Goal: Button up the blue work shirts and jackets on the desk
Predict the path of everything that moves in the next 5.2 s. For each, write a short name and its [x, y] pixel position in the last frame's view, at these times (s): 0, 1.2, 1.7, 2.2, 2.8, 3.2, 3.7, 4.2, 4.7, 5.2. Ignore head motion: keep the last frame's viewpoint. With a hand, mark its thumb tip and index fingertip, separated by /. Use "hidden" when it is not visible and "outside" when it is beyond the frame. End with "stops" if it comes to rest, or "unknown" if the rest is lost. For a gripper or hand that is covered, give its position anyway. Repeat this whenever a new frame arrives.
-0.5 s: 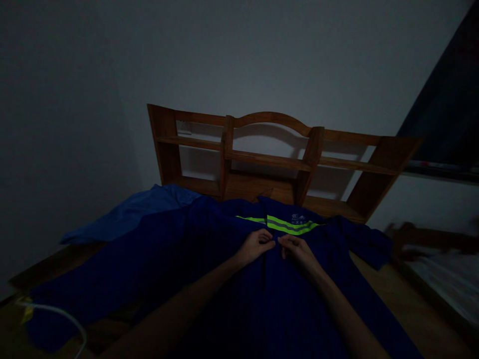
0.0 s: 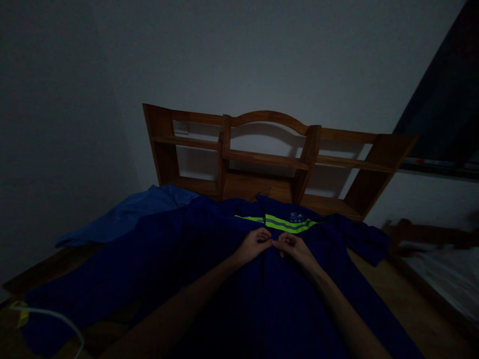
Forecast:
dark blue work jacket: [266, 274] [262, 280] [253, 287] [261, 311] [264, 319] [263, 319] [264, 315] [266, 320] [267, 314] [268, 313]
left hand: [276, 242]/[273, 239] [273, 240]/[269, 241] [272, 244]/[268, 244] [276, 302]/[268, 292] outside/[262, 329] outside/[263, 346] outside outside [267, 329]/[277, 319] [276, 305]/[281, 305]

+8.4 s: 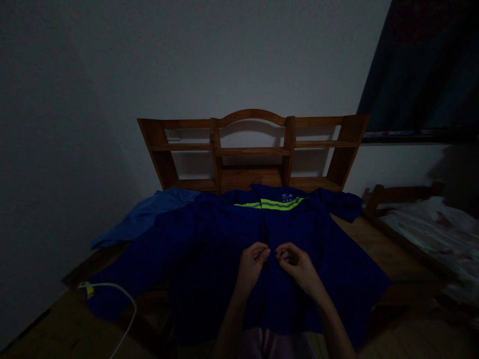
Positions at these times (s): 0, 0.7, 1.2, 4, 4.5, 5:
right hand: [279, 258]/[278, 253] [279, 260]/[279, 253] [281, 252]/[280, 253] [310, 300]/[313, 292] [298, 301]/[304, 294] [291, 311]/[292, 300]

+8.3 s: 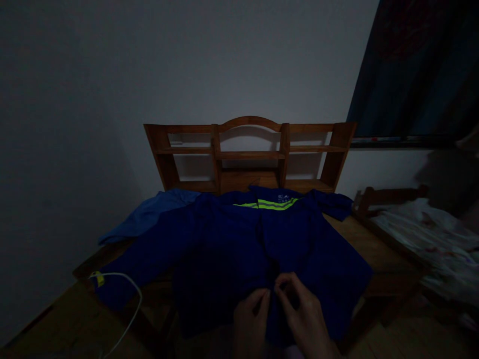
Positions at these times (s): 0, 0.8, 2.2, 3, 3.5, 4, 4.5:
dark blue work jacket: [263, 256] [263, 257] [264, 257] [265, 257] [264, 257] [262, 253] [252, 234]
left hand: [270, 292]/[278, 294] [271, 288]/[279, 290] [280, 294]/[277, 290] [278, 295]/[281, 296] [216, 267]/[215, 259] [192, 249]/[187, 254] [207, 213]/[195, 203]
right hand: [280, 288]/[277, 286] [279, 289]/[274, 281] [284, 286]/[283, 290] [285, 288]/[288, 296] [324, 254]/[327, 252] [331, 238]/[335, 239] [312, 204]/[319, 195]

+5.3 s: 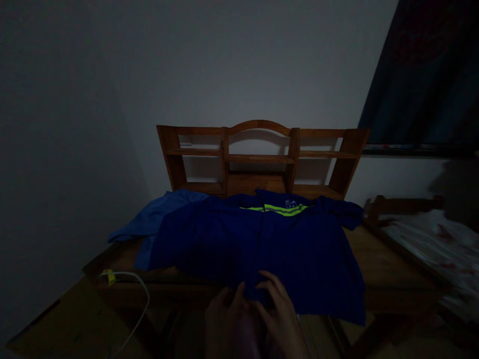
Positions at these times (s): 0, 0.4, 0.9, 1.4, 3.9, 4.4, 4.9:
left hand: [246, 294]/[245, 296] [254, 290]/[255, 302] [246, 292]/[245, 302] [255, 290]/[254, 303] unknown
right hand: [263, 301]/[258, 291] [267, 300]/[258, 291] [279, 289]/[280, 291] [282, 287]/[283, 283] [273, 296]/[272, 297] [278, 289]/[275, 293] [282, 291]/[278, 295]

